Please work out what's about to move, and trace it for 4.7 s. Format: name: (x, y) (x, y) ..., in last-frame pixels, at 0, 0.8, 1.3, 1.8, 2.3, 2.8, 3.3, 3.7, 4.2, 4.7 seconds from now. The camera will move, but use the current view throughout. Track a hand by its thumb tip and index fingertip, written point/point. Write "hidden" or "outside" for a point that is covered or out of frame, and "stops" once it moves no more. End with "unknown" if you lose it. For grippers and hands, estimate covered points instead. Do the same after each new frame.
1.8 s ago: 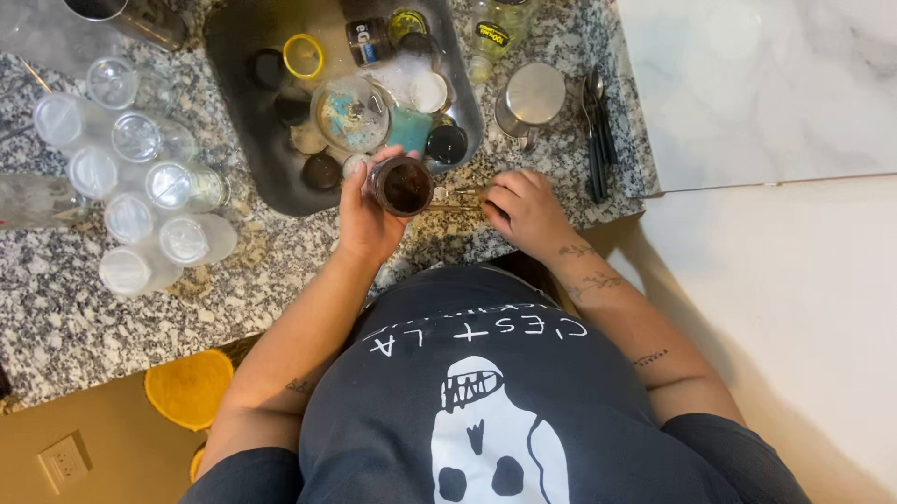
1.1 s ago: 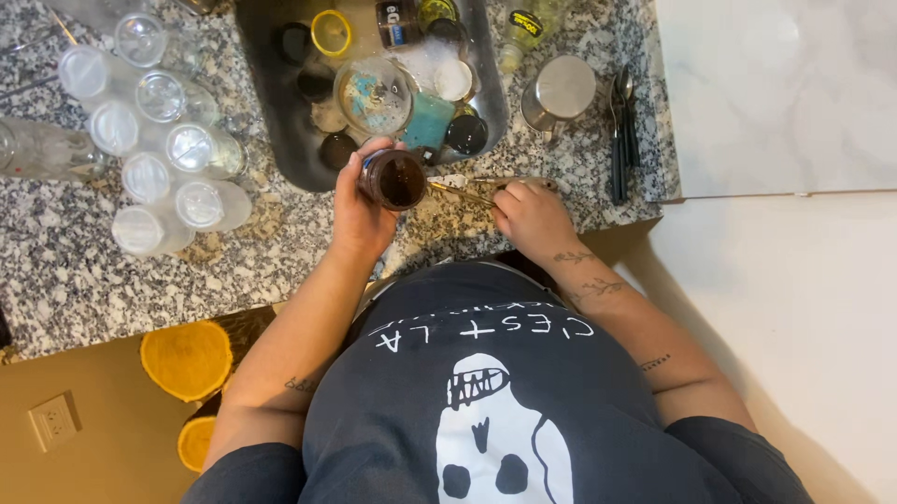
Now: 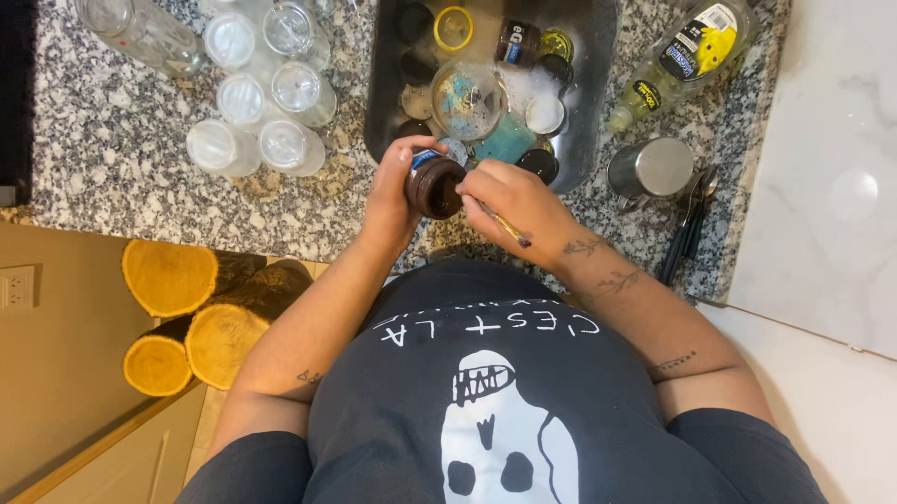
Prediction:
small brown jar with blue label: (436, 183) (432, 178) (436, 181) (437, 183) (420, 169) (399, 169) (400, 157) (401, 162) (391, 162) (393, 163)
thin paintbrush: (491, 214) (488, 180) (495, 179) (496, 177) (505, 179) (497, 231) (474, 217) stops
left hand: (403, 152)/(430, 139) (398, 142)/(421, 135) (402, 145)/(427, 137) (406, 148)/(427, 144) (383, 146)/(407, 135) (360, 151)/(384, 143) (368, 130)/(391, 122) (369, 135)/(397, 129) (355, 135)/(386, 127) (357, 138)/(386, 129)
right hand: (465, 193)/(466, 197) (462, 176)/(461, 192) (473, 169)/(461, 181) (475, 174)/(461, 184) (490, 173)/(478, 177) (490, 227)/(474, 224) (520, 163)/(502, 153) (493, 160)/(503, 166) (497, 170)/(498, 165) (480, 146)/(482, 136)

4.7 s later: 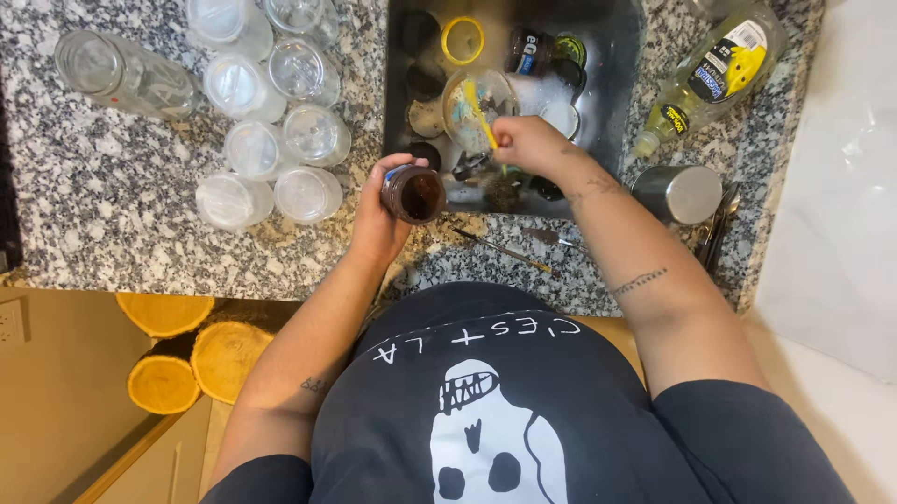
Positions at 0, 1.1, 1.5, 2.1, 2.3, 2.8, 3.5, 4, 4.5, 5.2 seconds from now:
small brown jar with blue label: (413, 193) (433, 211) (424, 214) (425, 199) (427, 194) (433, 195) (437, 197) (429, 193) (435, 202) (438, 200)
yellow toothbrush: (485, 126) (494, 239) (482, 242) (478, 232) (478, 230) (486, 215) (490, 204) (473, 229) (487, 219) (490, 208)
left hand: (375, 171)/(404, 157) (394, 195)/(422, 170) (385, 196)/(413, 166) (384, 171)/(414, 148) (388, 166)/(416, 146) (397, 163)/(422, 150) (406, 166)/(427, 154) (395, 166)/(419, 150) (402, 170)/(424, 159) (406, 171)/(427, 160)
right hand: (495, 160)/(496, 149) (472, 237)/(468, 232) (465, 235)/(467, 238) (467, 228)/(457, 222) (465, 226)/(459, 221) (475, 204)/(473, 222) (480, 196)/(466, 203) (463, 224)/(456, 219) (472, 209)/(469, 224) (477, 201)/(467, 208)

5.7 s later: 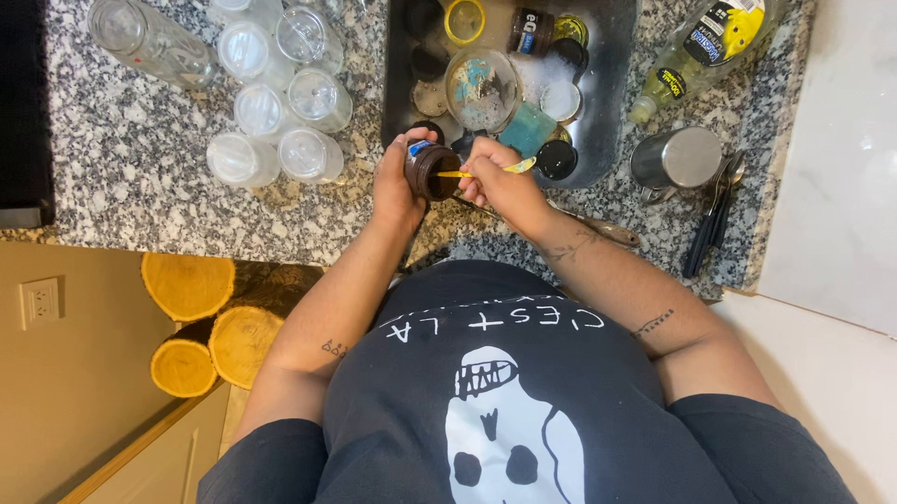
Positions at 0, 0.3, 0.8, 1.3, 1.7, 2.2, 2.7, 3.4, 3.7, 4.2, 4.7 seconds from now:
small brown jar with blue label: (433, 169) (432, 171) (418, 160) (435, 146) (404, 143) (377, 192) (395, 172) (418, 137) (424, 135) (419, 139) (420, 146)
yellow toothbrush: (485, 172) (485, 172) (480, 173) (473, 169) (509, 181) (452, 131) (537, 98) (446, 162) (449, 163) (451, 171) (446, 174)
left hand: (402, 138)/(425, 130) (401, 139)/(422, 130) (379, 137)/(413, 114) (392, 116)/(448, 105) (364, 130)/(392, 104) (334, 181)/(363, 153) (357, 167)/(386, 136) (385, 105)/(429, 99) (390, 99)/(429, 94) (378, 105)/(418, 94) (381, 115)/(415, 97)
right hand: (471, 165)/(461, 170) (472, 166)/(462, 169) (472, 168)/(472, 158) (459, 165)/(456, 159) (499, 185)/(481, 184) (429, 165)/(441, 143) (526, 96)/(503, 101) (438, 165)/(422, 158) (449, 165)/(431, 157) (448, 176)/(434, 164) (442, 178)/(438, 175)

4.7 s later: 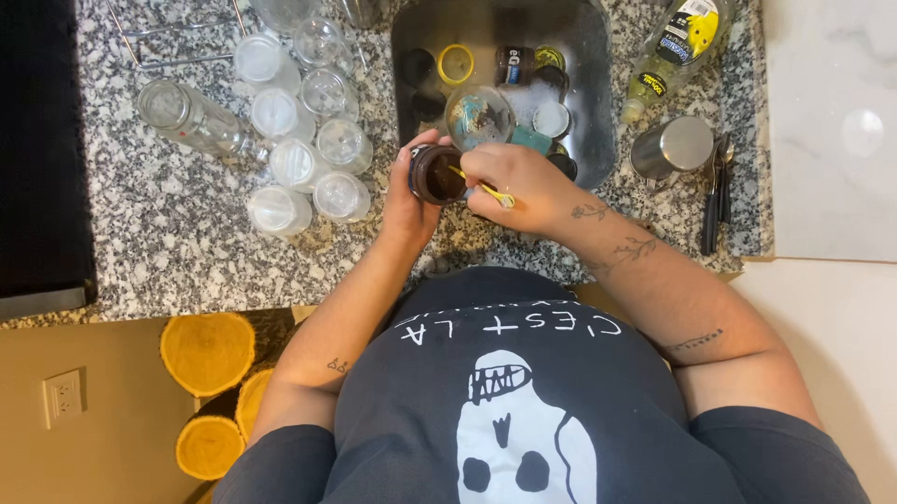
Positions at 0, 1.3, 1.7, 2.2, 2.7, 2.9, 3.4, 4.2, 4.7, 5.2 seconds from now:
yellow toothbrush: (479, 185) (465, 169) (472, 178) (473, 194) (477, 184) (476, 173) (462, 152) (468, 153) (475, 187) (478, 196)
left hand: (401, 150)/(428, 131) (407, 152)/(441, 143) (411, 155)/(439, 144) (403, 157)/(428, 148) (406, 138)/(431, 130) (411, 142)/(437, 136) (418, 151)/(440, 148) (419, 147)/(441, 143) (402, 148)/(440, 138) (394, 146)/(434, 135)
right hand: (476, 189)/(472, 188) (455, 170)/(451, 172) (456, 174)/(451, 176) (464, 190)/(460, 191) (461, 183)/(457, 179) (464, 164)/(455, 174) (455, 151)/(454, 162) (461, 144)/(459, 163) (463, 179)/(449, 164) (461, 193)/(464, 201)

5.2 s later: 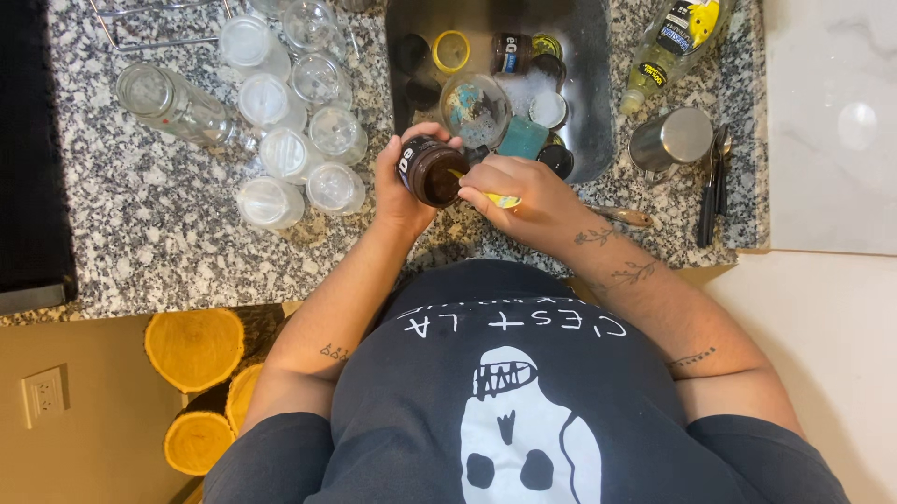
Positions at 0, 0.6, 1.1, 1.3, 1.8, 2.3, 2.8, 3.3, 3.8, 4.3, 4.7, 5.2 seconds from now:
small brown jar with blue label: (432, 171) (441, 164) (448, 175) (446, 171) (449, 178) (452, 183) (462, 193) (456, 165) (442, 181) (434, 178) (432, 177) (437, 184)
yellow toothbrush: (482, 190) (493, 166) (496, 178) (494, 177) (499, 179) (500, 195) (517, 200) (503, 177) (480, 198) (475, 190) (462, 194) (459, 193)
left hand: (391, 136)/(433, 126) (396, 128)/(468, 126) (401, 139)/(466, 137) (409, 144)/(450, 139) (413, 149)/(472, 165) (420, 153)/(474, 173) (435, 158)/(486, 193) (424, 154)/(448, 138) (406, 152)/(467, 147) (402, 145)/(450, 131) (399, 150)/(446, 132) (422, 151)/(458, 139)
right hand: (465, 187)/(468, 195) (474, 157)/(470, 164) (469, 164)/(474, 174) (468, 164)/(478, 176) (478, 165)/(475, 171) (480, 193)/(476, 189) (497, 203)/(493, 202) (492, 179)/(481, 181) (468, 187)/(462, 192) (464, 187)/(461, 190) (451, 181)/(461, 200) (444, 188)/(438, 179)

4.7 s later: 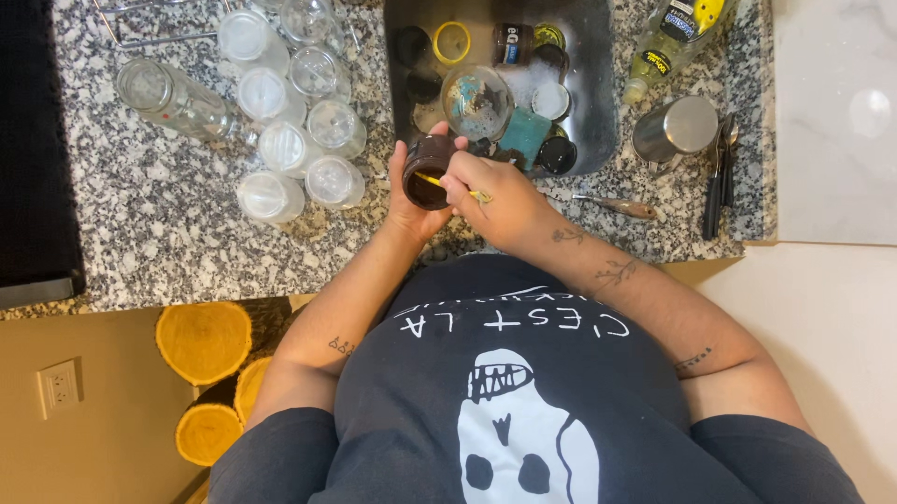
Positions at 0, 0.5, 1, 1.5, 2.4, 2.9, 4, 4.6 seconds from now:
small brown jar with blue label: (430, 172) (436, 179) (439, 173) (449, 181) (429, 164) (429, 172) (438, 185) (425, 165)
yellow toothbrush: (455, 188) (453, 187) (465, 184) (470, 157) (465, 165) (460, 172) (464, 166) (468, 171)
left hand: (396, 145)/(443, 126) (420, 145)/(456, 134) (430, 132)/(467, 137) (448, 129)/(471, 168) (409, 120)/(459, 123) (404, 141)/(449, 134) (425, 140)/(456, 153) (408, 120)/(456, 126)
right hand: (444, 175)/(455, 194) (438, 182)/(433, 173) (444, 175)/(435, 163) (458, 149)/(448, 155) (449, 151)/(455, 180) (445, 155)/(449, 177) (445, 159)/(439, 168) (454, 179)/(460, 170)

